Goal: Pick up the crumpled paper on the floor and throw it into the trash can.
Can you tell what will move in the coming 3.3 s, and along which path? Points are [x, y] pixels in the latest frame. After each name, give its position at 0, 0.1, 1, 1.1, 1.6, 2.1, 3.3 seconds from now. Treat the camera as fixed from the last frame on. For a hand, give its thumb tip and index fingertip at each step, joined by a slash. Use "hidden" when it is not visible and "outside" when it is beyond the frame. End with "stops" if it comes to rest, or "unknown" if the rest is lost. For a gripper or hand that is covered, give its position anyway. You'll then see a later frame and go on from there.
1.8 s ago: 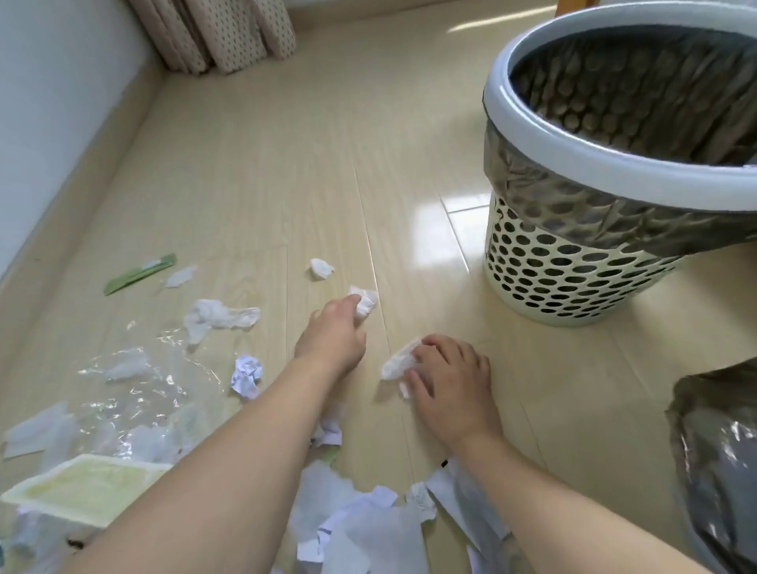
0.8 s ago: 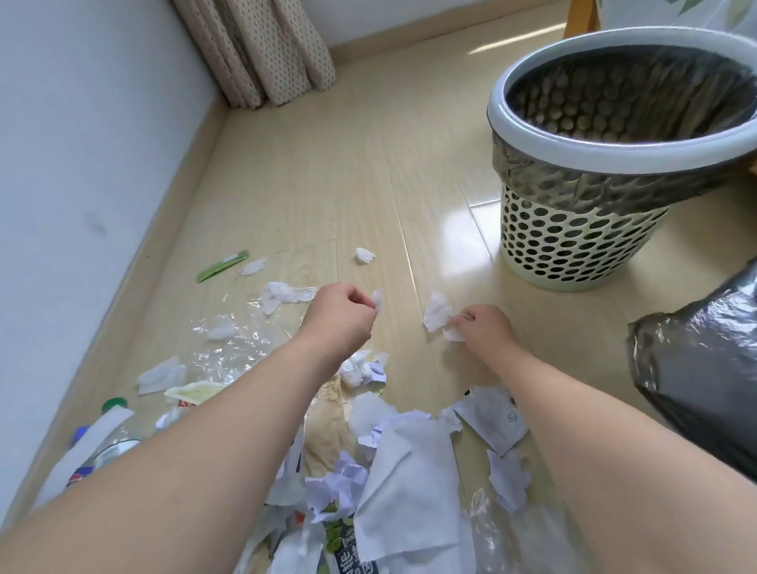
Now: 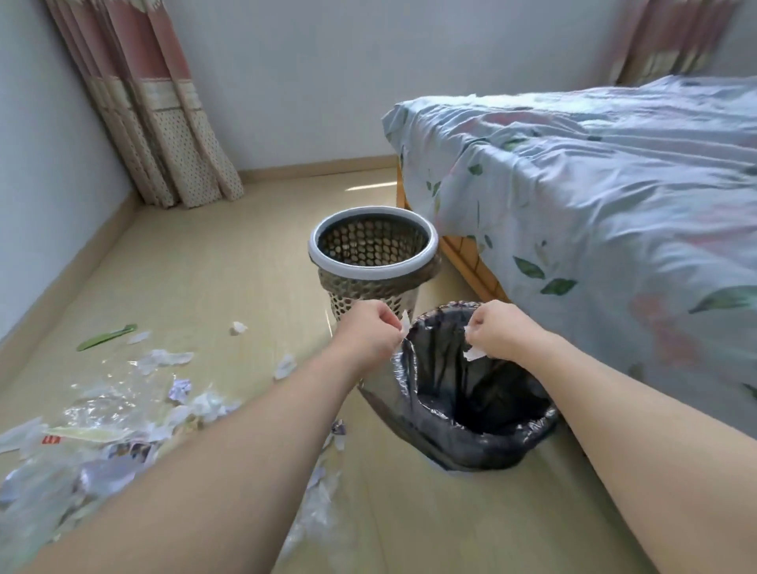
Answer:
small crumpled white tissue: [406, 322] [446, 337] hidden hidden hidden hidden hidden
small white paper scrap: [474, 353] [492, 374] hidden hidden hidden hidden hidden
white tissue piece: [285, 367] [285, 367] [285, 367] [286, 363] [286, 359] [289, 359] [475, 368]
left hand: [401, 333]/[402, 333] [431, 348]/[444, 350] [203, 379]/[214, 380] [210, 371]/[219, 372] [236, 332]/[241, 325] [250, 363]/[255, 369] [449, 360]/[456, 369]
right hand: [466, 328]/[468, 334] [494, 360]/[501, 363] [277, 372]/[288, 355] [286, 370]/[296, 363] [293, 361]/[293, 367] [296, 362]/[297, 365] [502, 351]/[492, 353]

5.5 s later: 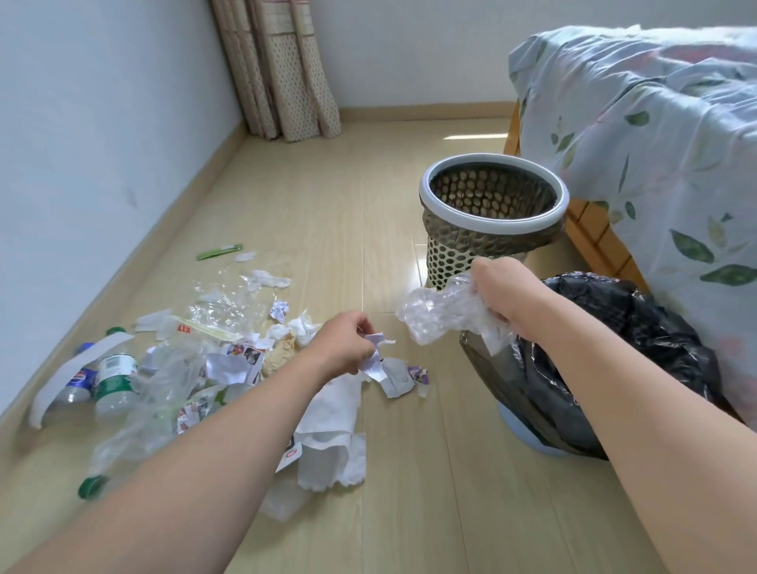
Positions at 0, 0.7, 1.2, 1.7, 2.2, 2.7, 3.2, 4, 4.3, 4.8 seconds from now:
crumpled clear plastic wrap: [450, 310] [514, 300] [607, 342] hidden hidden hidden hidden hidden hidden hidden
torn lavender-white paper scrap: [374, 359] [401, 344] [555, 312] hidden hidden hidden hidden hidden hidden hidden
flat grey printed packet: [396, 378] [396, 378] [396, 378] [396, 378] [398, 378] [388, 383] [409, 276] [521, 342] [566, 369] [566, 369]
tiny pale scrap: [422, 389] [422, 389] [422, 389] [422, 389] [421, 385] [433, 356] [450, 315] hidden hidden hidden
left hand: [365, 349]/[372, 341] [386, 324]/[390, 327] [555, 273]/[547, 283] [480, 270]/[490, 274] [389, 378]/[390, 367] [377, 377]/[378, 380] [401, 273]/[403, 278] [433, 285]/[445, 283] [360, 342]/[368, 341] [373, 362]/[371, 367]
right hand: [483, 267]/[482, 284] [558, 257]/[546, 268] [649, 315]/[660, 325] [568, 269]/[564, 257] [417, 382]/[427, 376] [433, 389]/[430, 391] [459, 312]/[453, 323] [532, 278]/[518, 272] [417, 346]/[409, 333] [414, 368]/[412, 372]

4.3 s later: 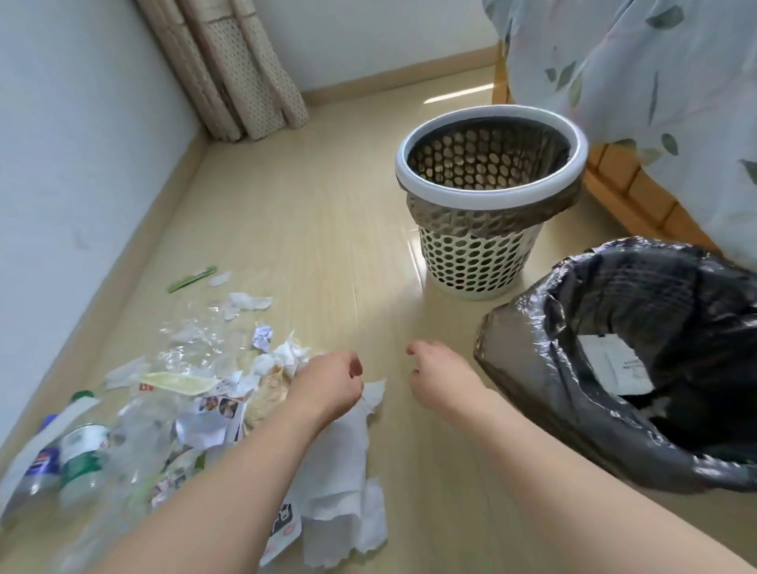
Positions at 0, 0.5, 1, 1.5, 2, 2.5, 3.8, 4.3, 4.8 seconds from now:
small purple wrapper: [422, 389] [417, 390] [392, 350] [624, 293] hidden hidden hidden hidden hidden
small torn white tissue: [374, 394] [385, 400] [360, 353] [544, 287] hidden hidden hidden hidden hidden
long white paper strip: [41, 440] [41, 440] [41, 440] [41, 440] [41, 440] [41, 440] [47, 438] [17, 394] [2, 418]
left hand: [351, 375]/[361, 370] [375, 388]/[375, 393] [347, 346]/[352, 349] [538, 271]/[548, 278] [546, 258]/[566, 266] [280, 266]/[297, 276] [13, 525]/outside outside outside
right hand: [421, 368]/[410, 351] [424, 386]/[423, 391] [399, 351]/[385, 347] [661, 304]/[648, 309] [649, 275]/[631, 257] [368, 271]/[363, 239] [54, 475]/[78, 452] [90, 464]/[107, 440] [101, 435]/[103, 442]

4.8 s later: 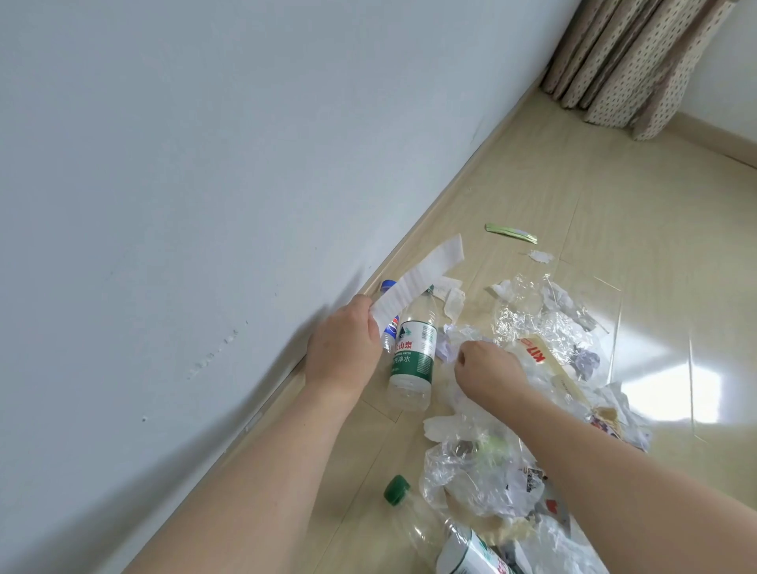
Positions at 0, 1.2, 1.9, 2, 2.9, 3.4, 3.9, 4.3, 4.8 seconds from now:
long white paper strip: [416, 279] outside outside outside hidden hidden hidden hidden hidden
thin white tissue piece: [465, 340] outside outside hidden hidden hidden hidden hidden hidden
long clear plastic bag: [483, 464] [483, 464] [483, 464] [483, 464] [483, 464] [483, 464] [486, 414] stops
curled lavender-white paper piece: [588, 448] [588, 448] [588, 448] [588, 448] [588, 448] [588, 448] [563, 456] [553, 451] [544, 458]
left hand: [361, 308]/[365, 310] outside outside outside [552, 421]/[545, 433] [553, 463]/[491, 371] [477, 388]/[473, 394] [478, 393]/[476, 404] [475, 391]/[475, 406]
right hand: [472, 360]/[468, 367] outside outside outside outside/[749, 463] [624, 453]/[620, 426] [597, 455]/[592, 450] [566, 466]/[568, 454] [554, 471]/[547, 415]

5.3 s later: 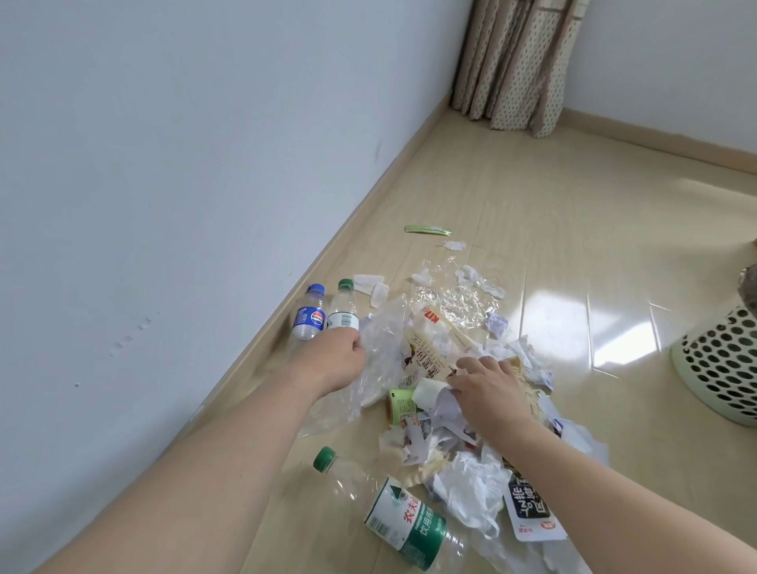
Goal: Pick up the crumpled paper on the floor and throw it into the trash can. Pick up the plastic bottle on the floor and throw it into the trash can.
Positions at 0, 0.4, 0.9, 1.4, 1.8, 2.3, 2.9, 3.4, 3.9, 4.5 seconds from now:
long clear plastic bag: [373, 361] [493, 355] outside outside outside hidden hidden hidden hidden hidden
curled lavender-white paper piece: [438, 400] [543, 369] outside outside hidden hidden hidden hidden hidden hidden
green-capped water bottle: [343, 318] [343, 318] [343, 318] [343, 318] [343, 318] [343, 318] [343, 318] [350, 330] [389, 235] [682, 182]
green-capped water bottle: [397, 516] [397, 516] [397, 516] [397, 516] [397, 516] [397, 516] [397, 516] [379, 537] [473, 388] outside
left hand: [352, 343]/[351, 355] [460, 330]/[476, 329] outside outside outside [530, 326]/[532, 327] [337, 347]/[332, 335] [362, 352]/[331, 345] [410, 243]/[382, 259] [751, 174]/[683, 193]
right hand: [449, 381]/[443, 378] [591, 363]/[578, 376] outside outside outside [683, 371]/[648, 344] [359, 478]/[373, 431] [325, 517]/[345, 476] [401, 347]/[428, 336] outside

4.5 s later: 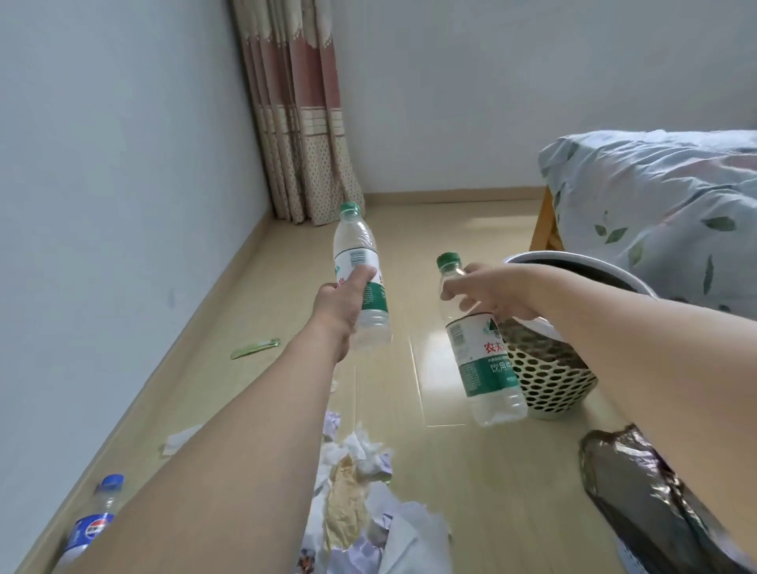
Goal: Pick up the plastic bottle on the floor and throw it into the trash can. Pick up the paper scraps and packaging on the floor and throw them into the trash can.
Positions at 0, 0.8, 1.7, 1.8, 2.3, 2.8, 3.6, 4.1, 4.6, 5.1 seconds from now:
green-capped water bottle: [360, 276] [569, 243] [552, 324] [553, 324] [560, 312] [560, 312] hidden hidden hidden hidden
green-capped water bottle: [480, 347] [620, 273] [586, 326] [588, 326] [602, 317] [602, 317] hidden hidden hidden hidden
cream snack bag with red logo: [257, 479] [257, 479] [257, 479] [257, 479] [257, 479] [257, 479] [257, 479] [243, 493] [231, 457] [233, 452]
left hand: [379, 267]/[366, 283] [588, 243]/[550, 218] [558, 318]/[536, 305] [558, 317]/[538, 304] [562, 264]/[549, 254] [323, 292]/[313, 276] outside [167, 573]/[182, 567] outside outside
right hand: [442, 301]/[451, 292] [611, 241]/[613, 229] [578, 305]/[574, 295] [579, 305]/[575, 294] [585, 277]/[585, 253] [395, 289]/[391, 252] [250, 461]/[264, 443] [255, 452]/[248, 461] [248, 408]/[256, 425] [268, 420]/[274, 441]

